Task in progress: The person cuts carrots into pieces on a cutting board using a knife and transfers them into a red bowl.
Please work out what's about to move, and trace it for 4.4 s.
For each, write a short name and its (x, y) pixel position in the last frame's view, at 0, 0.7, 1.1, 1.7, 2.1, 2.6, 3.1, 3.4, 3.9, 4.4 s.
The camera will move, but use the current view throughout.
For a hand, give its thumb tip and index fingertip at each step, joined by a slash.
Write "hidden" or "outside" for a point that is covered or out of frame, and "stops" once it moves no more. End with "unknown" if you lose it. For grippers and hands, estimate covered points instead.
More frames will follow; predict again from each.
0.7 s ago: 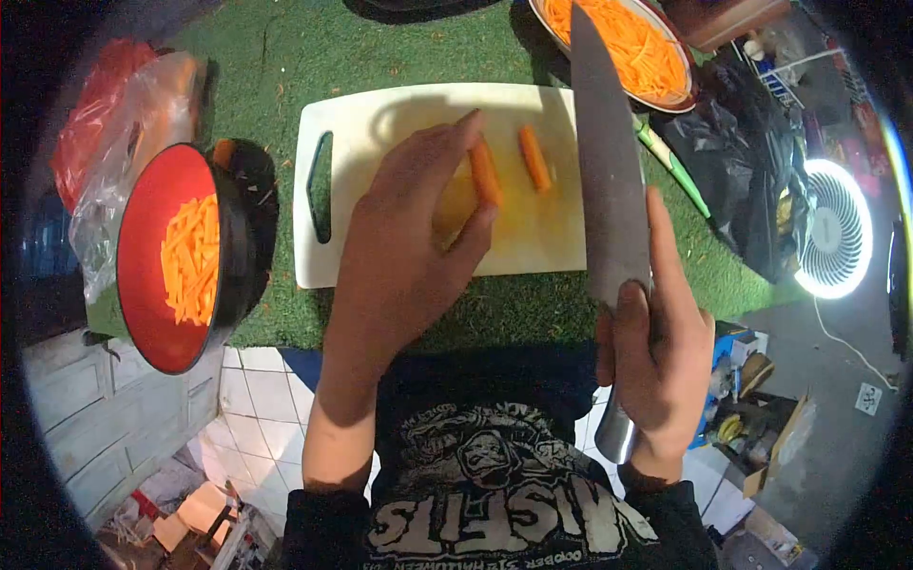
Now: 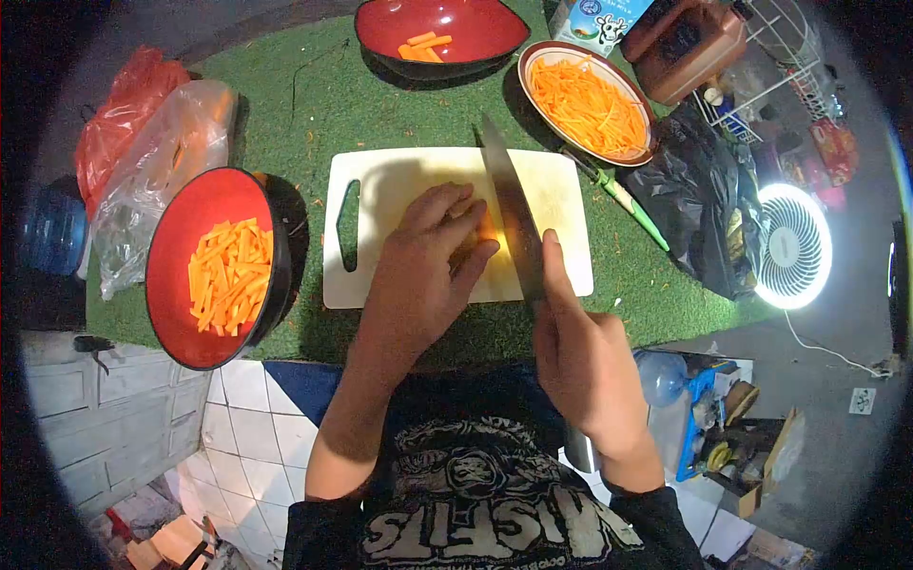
large steel chef's knife: (526, 256) (504, 231) (505, 201) (504, 229) (498, 226) (506, 207) (487, 221) (482, 200) (491, 223) (480, 220)
orange carrot piece: (486, 228) (480, 210) (484, 217) (481, 218) (477, 218) stops
left hand: (493, 246)/(477, 206) (481, 246)/(478, 217) (480, 243)/(477, 223) (487, 246)/(479, 218) (481, 243)/(475, 220) (479, 248)/(475, 230) (478, 243)/(478, 229) (471, 245)/(472, 233) (475, 246)/(478, 224) (466, 251)/(470, 239)
right hand: (545, 322)/(547, 240) (533, 323)/(521, 225) (521, 267)/(526, 177) (521, 300)/(519, 205) (520, 312)/(519, 214) (517, 272)/(525, 187) (506, 288)/(504, 197) (498, 247)/(493, 166) (512, 286)/(504, 198) (502, 300)/(506, 201)

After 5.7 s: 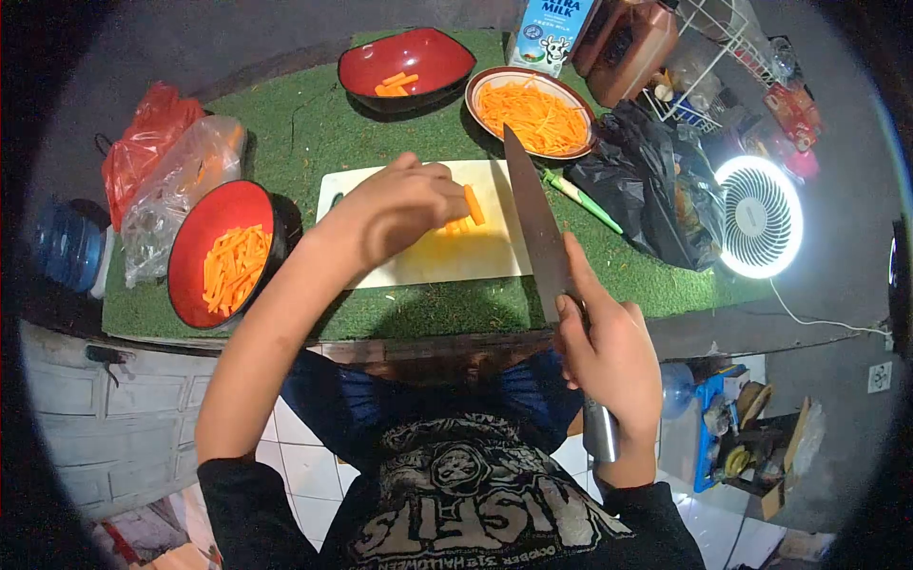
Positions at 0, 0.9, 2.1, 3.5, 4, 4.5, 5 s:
large steel chef's knife: (546, 259) (548, 260) (490, 247) (327, 233) (558, 181) (577, 221) (577, 229)
orange carrot piece: (454, 225) hidden (215, 230) (205, 228) hidden hidden hidden
orange carrot piece: (474, 205) (474, 205) (474, 205) (474, 205) (474, 205) (468, 235) hidden
left hand: (446, 232)/(455, 220) (440, 255)/(451, 241) (204, 237)/(210, 214) (190, 234)/(202, 209) (328, 212)/(335, 188) (467, 223)/(467, 221) (461, 268)/(466, 262)
right hand: (561, 308)/(569, 239) (569, 309)/(571, 250) (520, 302)/(512, 226) (431, 292)/(392, 244) (596, 245)/(587, 175) (602, 267)/(599, 208) (597, 276)/(598, 221)

